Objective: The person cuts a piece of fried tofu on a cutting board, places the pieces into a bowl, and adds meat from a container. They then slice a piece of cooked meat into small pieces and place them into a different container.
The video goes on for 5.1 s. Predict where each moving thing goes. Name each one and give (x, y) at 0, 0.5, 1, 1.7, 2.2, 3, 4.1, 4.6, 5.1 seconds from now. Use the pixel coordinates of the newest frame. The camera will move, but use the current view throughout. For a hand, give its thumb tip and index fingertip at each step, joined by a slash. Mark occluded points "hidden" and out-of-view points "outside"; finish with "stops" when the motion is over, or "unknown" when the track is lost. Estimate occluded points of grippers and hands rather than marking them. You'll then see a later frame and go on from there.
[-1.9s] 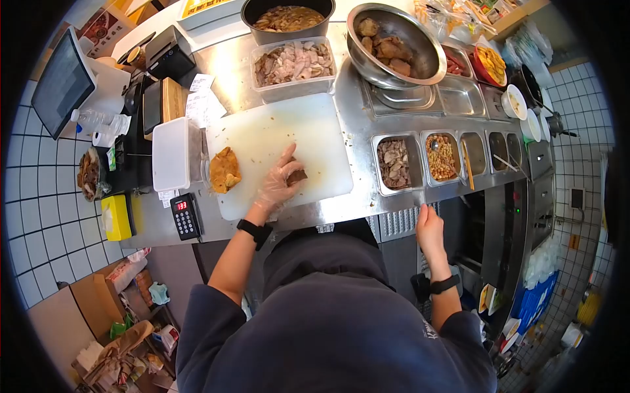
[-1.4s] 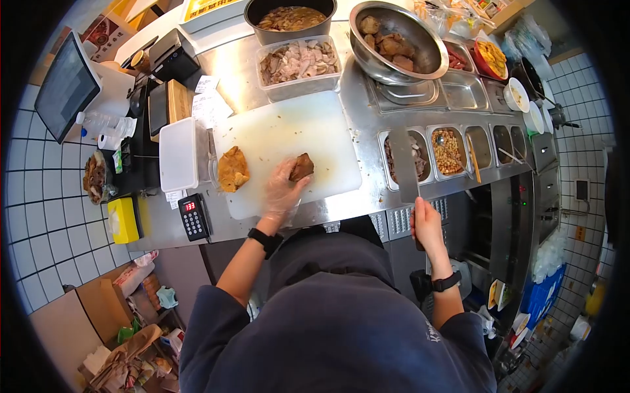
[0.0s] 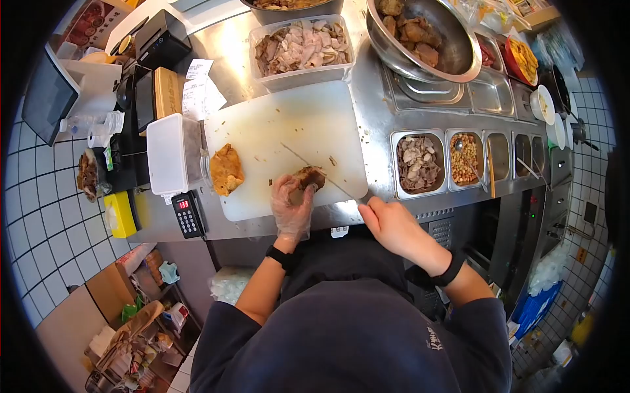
steel cleaver: (317, 171) (312, 152) (290, 149) (308, 139) (324, 164) (289, 149) (309, 163) (308, 149) (300, 141)
brown chunk of cooked meat: (308, 181) (308, 181) (306, 181) (311, 178) (301, 174) (297, 169) stops
left hand: (311, 188)/(298, 186) (312, 190)/(299, 188) (312, 189)/(300, 188) (312, 191)/(300, 186) (305, 185)/(293, 172) (297, 182)/(291, 178) (298, 180)/(291, 172) stops
right hand: (360, 207)/(371, 213) (351, 185)/(361, 193) (327, 181)/(339, 186) (344, 171)/(351, 180) (362, 198)/(369, 209) (325, 183)/(340, 188) (354, 193)/(367, 200) (349, 178)/(360, 184) (338, 168)/(350, 177)

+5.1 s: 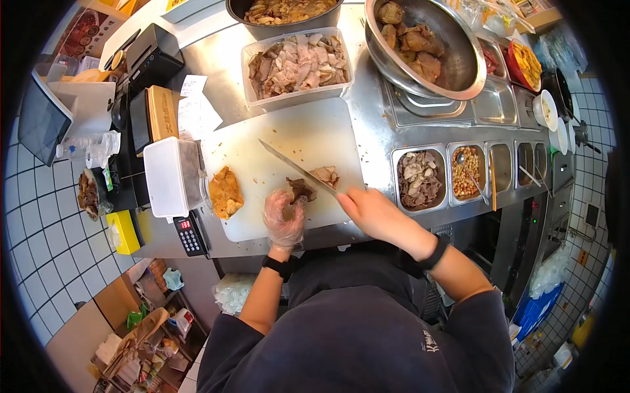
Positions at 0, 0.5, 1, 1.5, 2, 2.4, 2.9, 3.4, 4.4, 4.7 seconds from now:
steel cleaver: (298, 168) (289, 159) (286, 178) (294, 181) (300, 187) (305, 173) (304, 168) (285, 182) (309, 192) (288, 160)
brown chunk of cooked meat: (300, 191) (300, 192) (293, 205) (298, 194) (299, 194) (300, 193) (301, 194) (295, 202) (297, 191) (300, 191)
right hand: (337, 196)/(349, 203) (328, 192)/(339, 200) (323, 213)/(336, 219) (331, 215)/(343, 221) (337, 217)/(349, 222) (342, 202)/(352, 209) (341, 202)/(348, 211) (320, 218)/(335, 222) (344, 223)/(355, 230) (325, 194)/(334, 202)

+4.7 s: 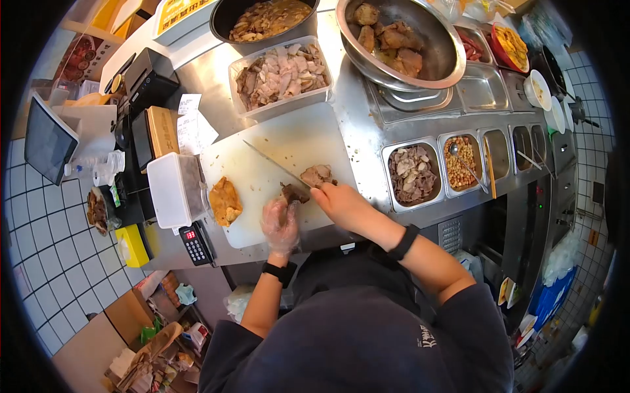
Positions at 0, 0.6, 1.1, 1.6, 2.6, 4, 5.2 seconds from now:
steel cleaver: (278, 165) (282, 166) (264, 167) (261, 170) (297, 190) (269, 167) (290, 205)
brown chunk of cooked meat: (293, 195) (293, 195) (290, 195) (287, 195) (291, 195) (288, 193) (279, 202)
right hand: (315, 195)/(326, 202) (320, 197)/(331, 202) (303, 191)/(315, 197) (298, 195)/(310, 202) (335, 223)/(347, 232) (303, 196)/(314, 203) (325, 237)/(344, 237)

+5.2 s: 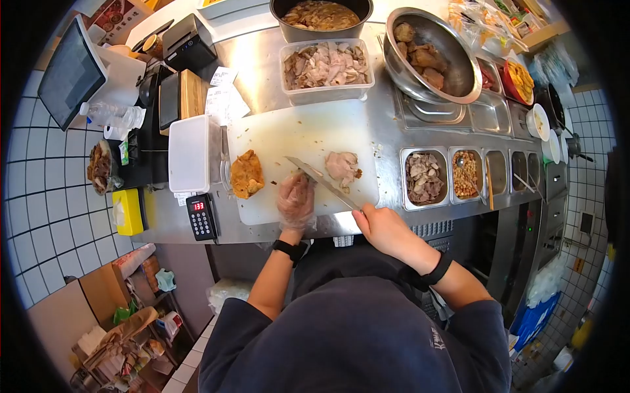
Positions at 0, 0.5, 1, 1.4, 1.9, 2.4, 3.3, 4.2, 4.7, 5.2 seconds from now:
steel cleaver: (322, 182) (304, 142) (299, 139) (289, 147) (294, 150) (313, 165) (303, 143) (292, 149) (291, 151) (296, 153)
right hand: (354, 215)/(367, 219) (337, 173)/(345, 181) (331, 170)/(341, 179) (323, 180)/(332, 186) (325, 185)/(336, 191) (340, 199)/(352, 205) (332, 172)/(340, 180) (320, 182)/(330, 189) (319, 182)/(330, 190) (324, 186)/(332, 191)

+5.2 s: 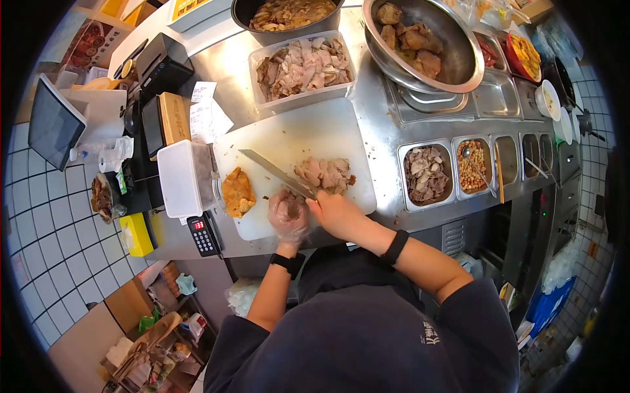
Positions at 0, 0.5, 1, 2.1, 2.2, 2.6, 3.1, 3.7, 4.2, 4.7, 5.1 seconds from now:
steel cleaver: (277, 173) (356, 162) (333, 172) (467, 188) (468, 190) (375, 175) (325, 171) (325, 171) (324, 166) (305, 192) (298, 219)
brown chunk of cooked meat: (293, 200) (285, 194) (276, 187) (276, 187) (276, 187) (276, 187) (276, 187) (286, 188) (293, 188) (313, 200) (310, 208)
pile of cooked meat slices: (324, 175) (324, 175) (324, 176) (429, 177) (425, 172) stops
left hand: (299, 202)/(293, 198) (301, 191)/(296, 182) (336, 170)/(316, 151) (454, 178)/(439, 151) (436, 170)/(420, 144) (318, 175)/(294, 154) (275, 172)/(251, 172) (278, 184)/(267, 184) (307, 195)/(292, 185) (314, 213)/(305, 206) (313, 215)/(310, 214)
right hand: (312, 201)/(323, 204) (383, 196)/(382, 215) (360, 204)/(355, 225) (472, 206)/(463, 223) (474, 209)/(464, 226) (399, 205)/(409, 199) (339, 241)/(346, 225) (349, 221)/(359, 204) (365, 194)/(376, 183) (350, 217)/(362, 215) (349, 240)/(364, 237)

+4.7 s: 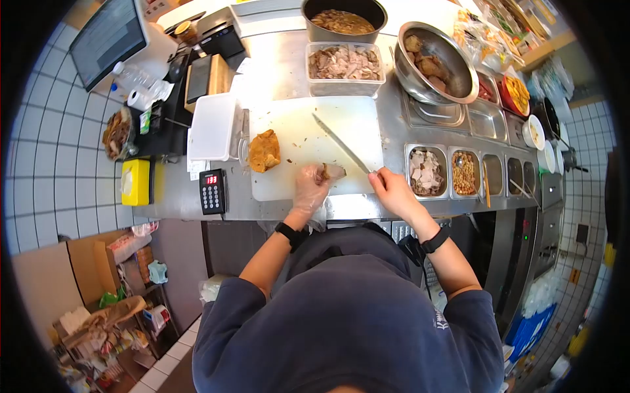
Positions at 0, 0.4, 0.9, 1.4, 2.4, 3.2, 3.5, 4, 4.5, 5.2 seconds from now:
steel cleaver: (341, 143) (331, 163) (322, 139) (319, 137) (316, 145) (340, 154) (319, 154) (322, 154) (319, 150) (327, 134)
right hand: (371, 175)/(378, 181) (367, 198)/(378, 200) (357, 168)/(368, 172) (352, 167)/(361, 171) (351, 171)/(361, 174) (373, 182)/(385, 188) (351, 183)/(364, 183) (353, 183)/(365, 183) (352, 180)/(364, 183) (357, 162)/(366, 171)

